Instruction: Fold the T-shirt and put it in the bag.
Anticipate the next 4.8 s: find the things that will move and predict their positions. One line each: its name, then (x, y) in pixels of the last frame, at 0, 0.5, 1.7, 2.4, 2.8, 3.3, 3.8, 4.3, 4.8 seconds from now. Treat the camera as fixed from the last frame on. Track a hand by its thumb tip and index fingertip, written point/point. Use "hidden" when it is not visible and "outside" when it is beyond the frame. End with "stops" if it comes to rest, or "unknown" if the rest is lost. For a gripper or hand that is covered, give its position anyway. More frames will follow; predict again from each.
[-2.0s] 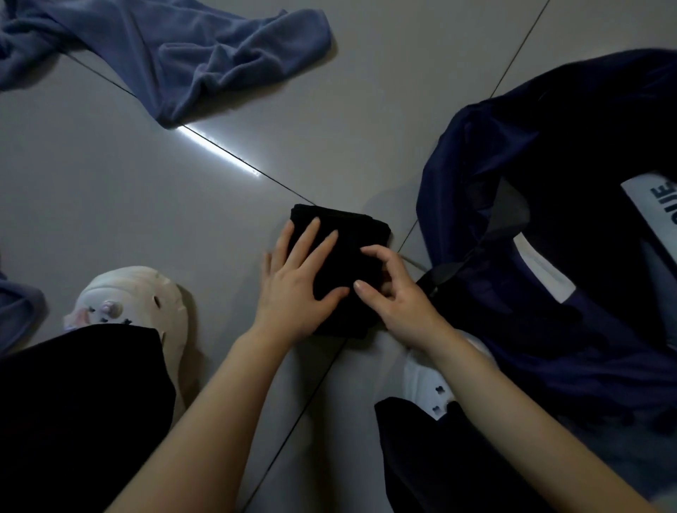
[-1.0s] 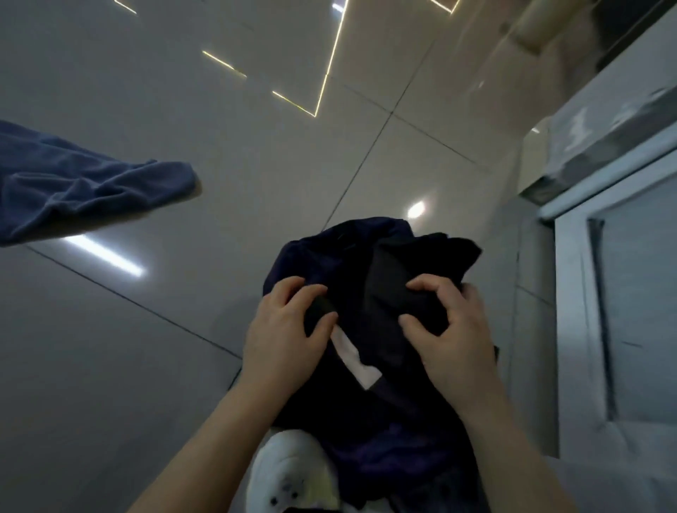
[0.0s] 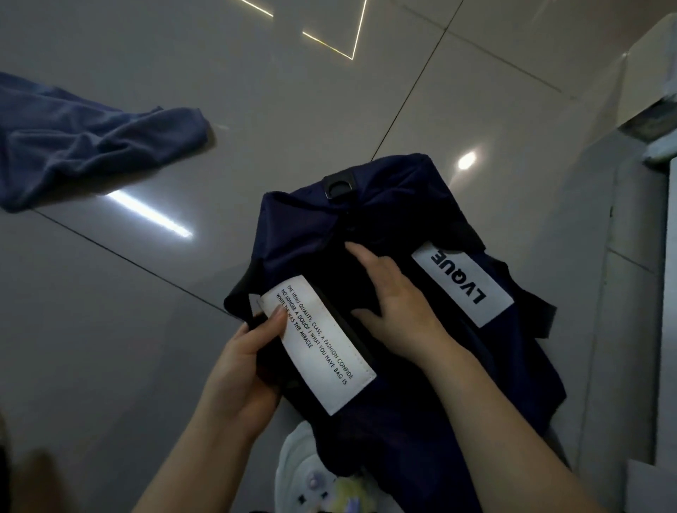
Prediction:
folded black T-shirt: (354, 288) (352, 294) (359, 258) (371, 275) (439, 283) (437, 280) (429, 280) (436, 270) (447, 256)
navy duffel bag: (397, 323) (401, 326) (401, 326) (396, 337) (425, 311) (431, 305) (415, 315) (432, 293) (433, 290)
left hand: (291, 315)/(300, 299) (275, 330)/(274, 313) (381, 254)/(358, 254) (361, 269)/(341, 260) (446, 277)/(415, 239) (386, 295)/(389, 269) (426, 303)/(431, 235) (434, 298)/(445, 227) (452, 270)/(441, 211)
right hand: (353, 306)/(347, 237) (340, 317)/(369, 257) (375, 294)/(359, 260) (425, 279)/(442, 240) (538, 192)/(536, 218) (541, 176)/(545, 207) (425, 200)/(445, 166) (492, 134)/(485, 138) (487, 133)/(480, 137)

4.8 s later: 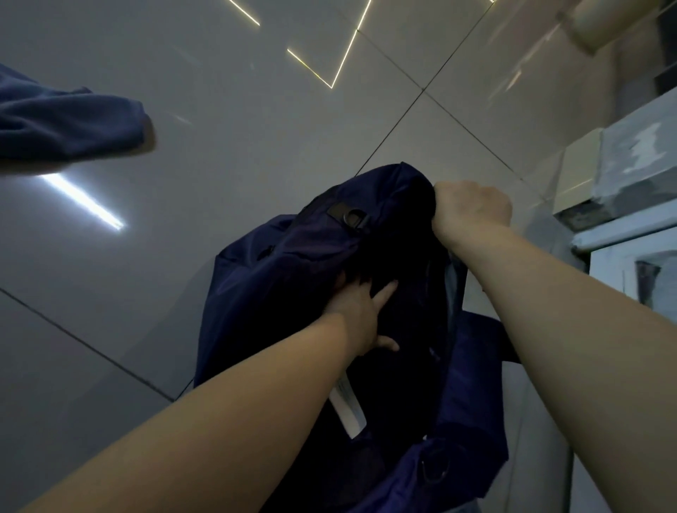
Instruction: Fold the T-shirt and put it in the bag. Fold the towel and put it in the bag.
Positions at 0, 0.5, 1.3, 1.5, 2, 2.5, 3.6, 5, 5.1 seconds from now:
folded black T-shirt: (397, 323) (391, 345) hidden hidden hidden hidden hidden hidden hidden
navy duffel bag: (376, 344) (365, 352) (365, 343) (354, 335) (353, 283) stops
blue yoga fitness towel: (42, 122) (42, 122) (42, 122) (42, 122) (42, 122) (42, 122) (42, 122) outside outside
left hand: (399, 339)/(397, 272) (396, 377)/(406, 327) (362, 418)/(372, 356) (320, 455)/(359, 399) unknown
right hand: (453, 206)/(445, 206) (436, 239)/(473, 197) (458, 405)/(538, 373) (466, 465)/(544, 421) unknown

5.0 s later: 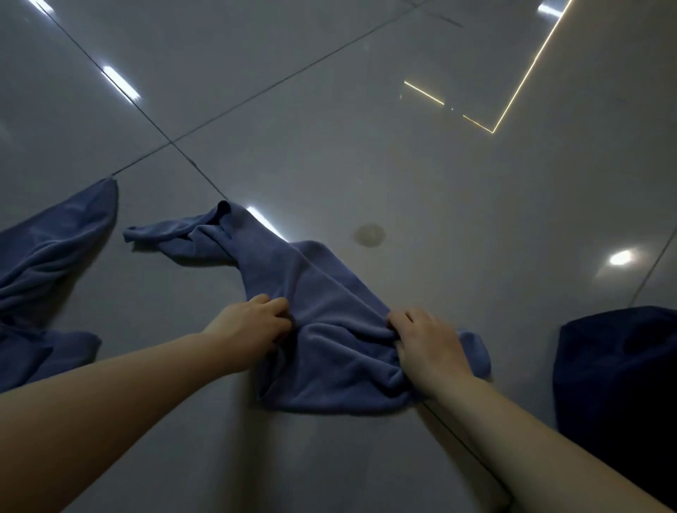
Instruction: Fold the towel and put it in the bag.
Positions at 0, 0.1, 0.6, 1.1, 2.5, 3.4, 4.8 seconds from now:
navy duffel bag: (624, 386) (624, 386) (624, 386) (624, 386) outside outside hidden
blue yoga fitness towel: (312, 317) (315, 320) (355, 380) hidden (370, 511) (370, 511) outside
left hand: (280, 342)/(288, 331) (284, 341)/(288, 336) (422, 321)/(406, 307) unknown
right hand: (395, 332)/(395, 328) (399, 357)/(399, 351) (447, 384)/(440, 345) unknown

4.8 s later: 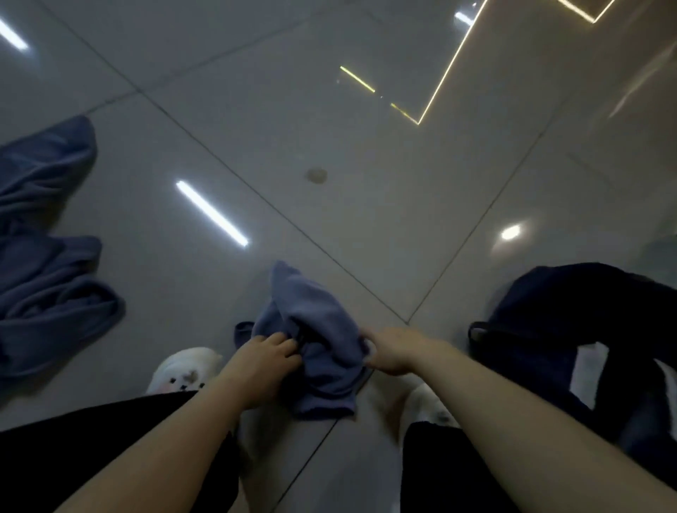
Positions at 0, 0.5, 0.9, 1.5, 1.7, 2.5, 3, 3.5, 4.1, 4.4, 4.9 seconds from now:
blue yoga fitness towel: (312, 341) (310, 364) (331, 328) (463, 340) (474, 312) (378, 282) (379, 245) (252, 178) (546, 294) (563, 225) (494, 210)
left hand: (263, 406)/(278, 380) (323, 316)/(321, 309) (365, 323)/(370, 256) (533, 240)/(514, 190) (513, 181)/(509, 157) (457, 129)/(455, 107) (265, 10)/outside outside outside (496, 242)/(508, 223) (615, 196)/(581, 136)
right hand: (358, 361)/(357, 341) (352, 356)/(352, 341) (447, 295)/(449, 286) (673, 230)/(628, 223) outside/(627, 189) (460, 43)/(451, 85) (530, 229)/(527, 222) (635, 220)/(630, 228) outside outside outside

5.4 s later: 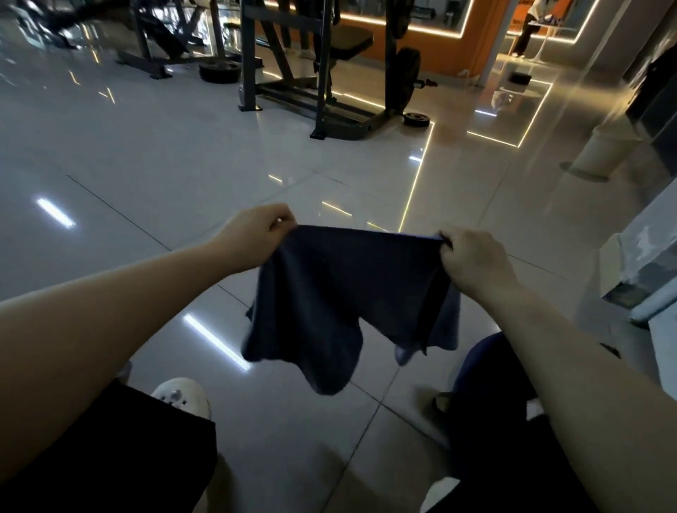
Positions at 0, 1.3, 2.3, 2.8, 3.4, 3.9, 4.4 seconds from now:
blue yoga fitness towel: (349, 291) (349, 366) (341, 356) (329, 313) (323, 305) (331, 292) (387, 267)
left hand: (292, 220)/(294, 229) (375, 263)/(378, 241) (371, 222)/(371, 222) (281, 176)/(280, 180) (253, 192)/(251, 188) (239, 128)/(239, 125) outside
right hand: (447, 241)/(440, 249) (367, 244)/(370, 251) (367, 244)/(367, 245) (419, 260)/(418, 259) (461, 226)/(456, 223) (484, 181)/(488, 168) outside

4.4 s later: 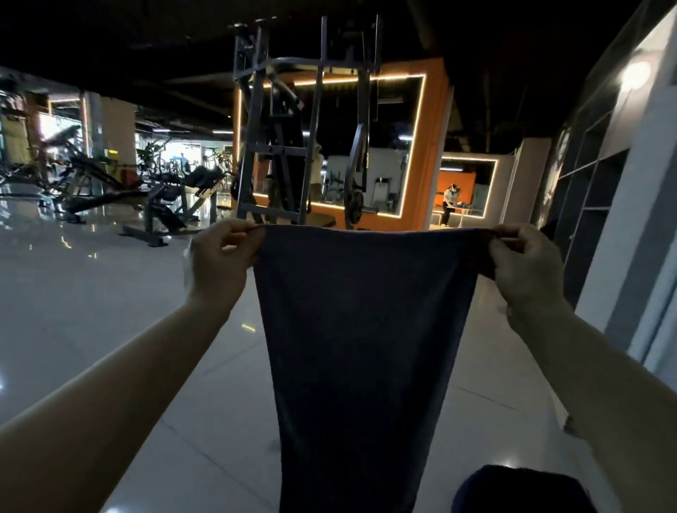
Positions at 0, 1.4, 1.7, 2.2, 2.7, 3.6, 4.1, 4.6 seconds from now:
blue yoga fitness towel: (360, 391) outside outside outside outside stops
left hand: (262, 227)/(262, 224) (293, 390)/(291, 392) (293, 422)/(293, 422) outside outside outside outside outside
right hand: (490, 235)/(489, 224) (393, 402)/(395, 402) (394, 433)/(393, 429) outside outside outside outside outside

